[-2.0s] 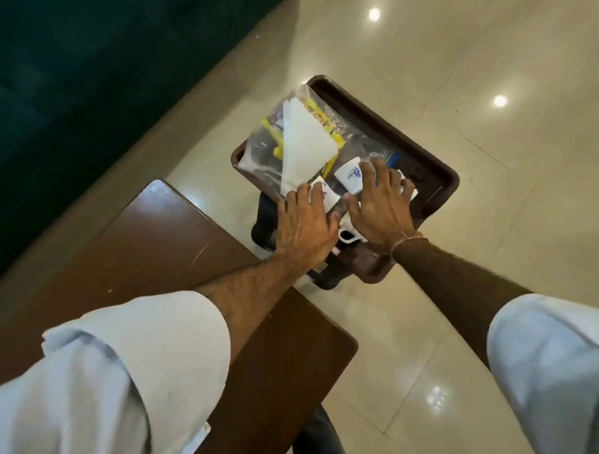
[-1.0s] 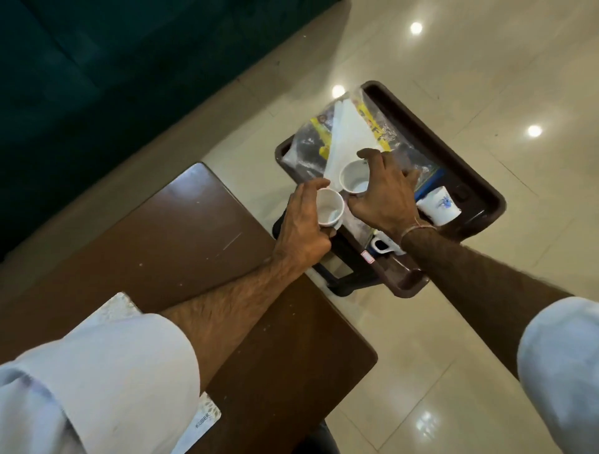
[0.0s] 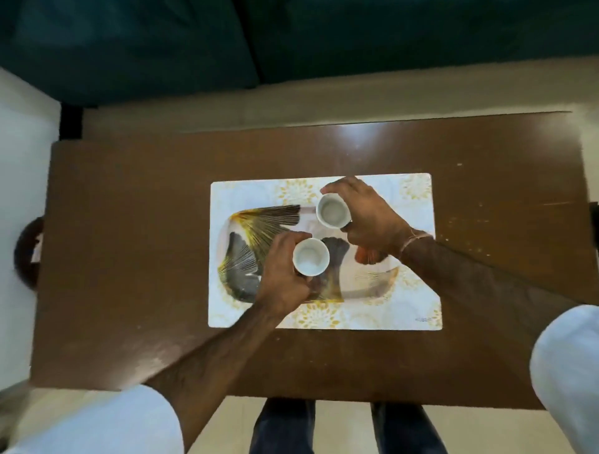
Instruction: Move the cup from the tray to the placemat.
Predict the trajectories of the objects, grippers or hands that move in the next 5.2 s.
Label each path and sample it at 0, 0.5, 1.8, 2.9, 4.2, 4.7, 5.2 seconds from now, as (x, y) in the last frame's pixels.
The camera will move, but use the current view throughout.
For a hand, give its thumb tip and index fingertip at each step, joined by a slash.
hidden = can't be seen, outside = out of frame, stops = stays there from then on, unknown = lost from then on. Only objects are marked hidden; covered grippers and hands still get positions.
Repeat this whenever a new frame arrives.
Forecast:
white cup with blue flower: (311, 257) (284, 270) hidden (282, 270) (282, 270) (282, 270) (286, 271)
white cup with blue flower: (334, 211) (283, 235) hidden (279, 235) stops
white cup with blue flower: outside outside outside (596, 238) (320, 279) (317, 273) (314, 273)
white cup with blue flower: outside outside outside outside (318, 233) stops
left hand: (321, 272)/(309, 237) (291, 290)/(270, 253) outside outside/(597, 220) (345, 276)/(309, 280) (341, 271)/(313, 285) (281, 262)/(287, 244)
right hand: (338, 233)/(327, 193) (287, 251)/(264, 224) outside outside (328, 225)/(330, 215) (320, 227)/(333, 214) (322, 261)/(319, 249)

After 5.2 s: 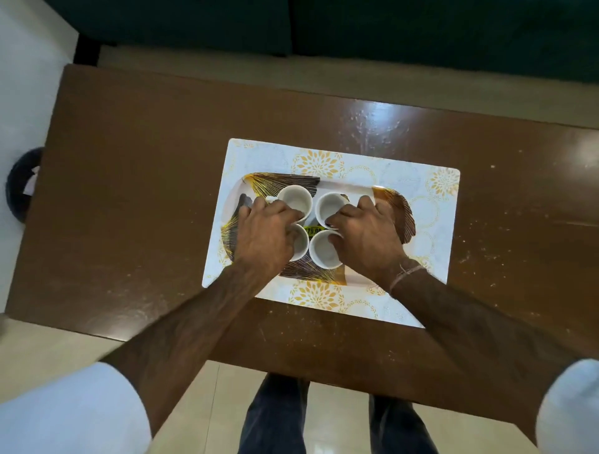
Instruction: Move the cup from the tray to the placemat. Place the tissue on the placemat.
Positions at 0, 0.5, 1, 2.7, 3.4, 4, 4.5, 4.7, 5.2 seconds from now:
folded white tissue: outside outside outside hidden outside outside outside (487, 325) (379, 262)
left hand: (291, 231)/(300, 214) (321, 229)/(320, 200) (505, 235)/(506, 201) unknown
right hand: (334, 238)/(333, 225) (335, 231)/(344, 202) (542, 233)/(561, 206) unknown

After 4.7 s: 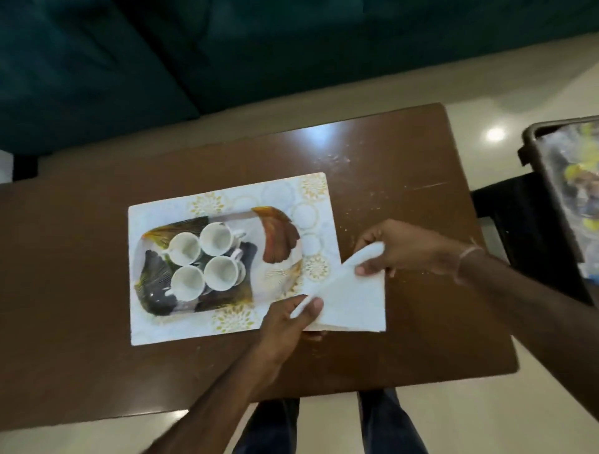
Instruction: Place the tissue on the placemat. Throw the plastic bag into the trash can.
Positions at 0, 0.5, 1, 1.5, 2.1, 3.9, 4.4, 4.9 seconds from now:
folded white tissue: (351, 298) (261, 274) (265, 273) (266, 272) (271, 267) hidden hidden hidden
clear plastic zip bag: (576, 187) hidden hidden hidden hidden (584, 186) (564, 208) (515, 178)
yellow Zoff snack bag: (584, 185) (584, 185) (584, 185) (584, 185) (584, 185) (584, 185) outside outside
yellow Zoff snack bag: (592, 143) (592, 143) (592, 143) (592, 143) (592, 143) (592, 143) (585, 158) (578, 175)
left hand: (321, 297)/(322, 300) (236, 297)/(220, 301) (227, 287)/(234, 272) (229, 288)/(232, 275) (231, 287)/(227, 271) outside outside (542, 115)/(541, 121)
right hand: (355, 271)/(355, 262) (273, 245)/(282, 220) (270, 248)/(275, 219) (266, 287)/(275, 252) (274, 280)/(282, 266) outside unknown

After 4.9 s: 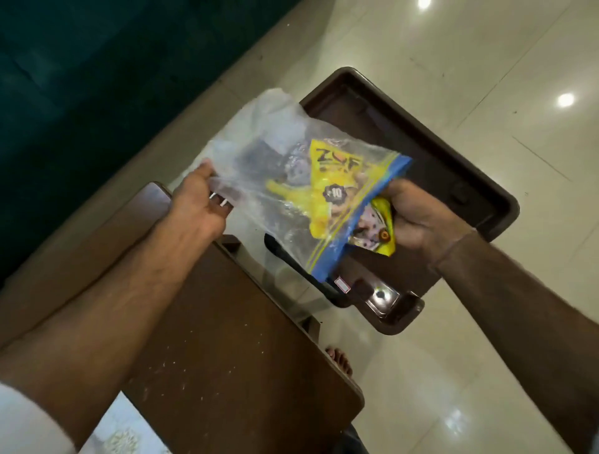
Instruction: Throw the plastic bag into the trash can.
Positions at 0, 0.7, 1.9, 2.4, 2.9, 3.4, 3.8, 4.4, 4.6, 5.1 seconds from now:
clear plastic zip bag: (295, 183) (225, 185) hidden hidden hidden hidden outside outside outside outside
yellow Zoff snack bag: (351, 198) (397, 214) (381, 199) stops
yellow Zoff snack bag: (301, 183) (350, 197) (336, 182) stops
left hand: (217, 162)/(225, 163) (190, 171)/(192, 175) unknown
right hand: (356, 186)/(335, 180) (397, 200)/(388, 195) unknown

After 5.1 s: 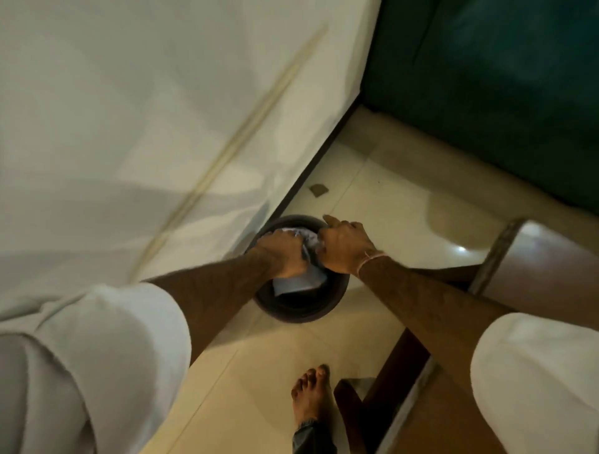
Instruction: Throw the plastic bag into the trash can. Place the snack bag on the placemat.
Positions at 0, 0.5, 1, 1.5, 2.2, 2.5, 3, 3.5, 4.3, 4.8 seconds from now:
left hand: (306, 249)/(297, 232) outside unknown
right hand: (316, 247)/(317, 231) outside unknown

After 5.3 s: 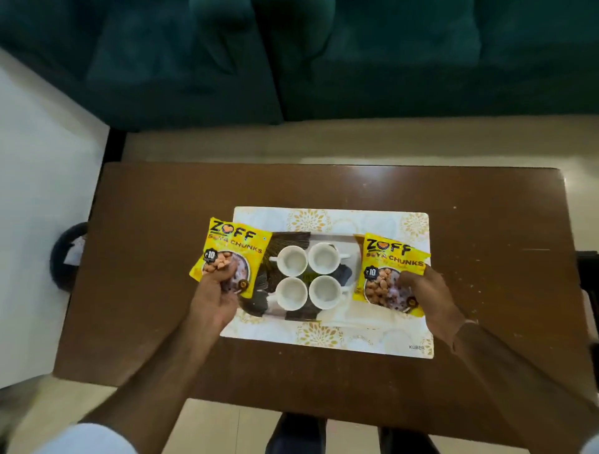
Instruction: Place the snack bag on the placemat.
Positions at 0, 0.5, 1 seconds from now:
yellow Zoff snack bag: (392, 275) (375, 288) (369, 286)
yellow Zoff snack bag: (230, 257) (242, 281) (241, 284)
left hand: (238, 269)/(237, 262) (257, 285)/(243, 288) (260, 291)/(259, 261)
right hand: (398, 280)/(398, 269) (386, 288)/(398, 272) (358, 297)/(362, 264)

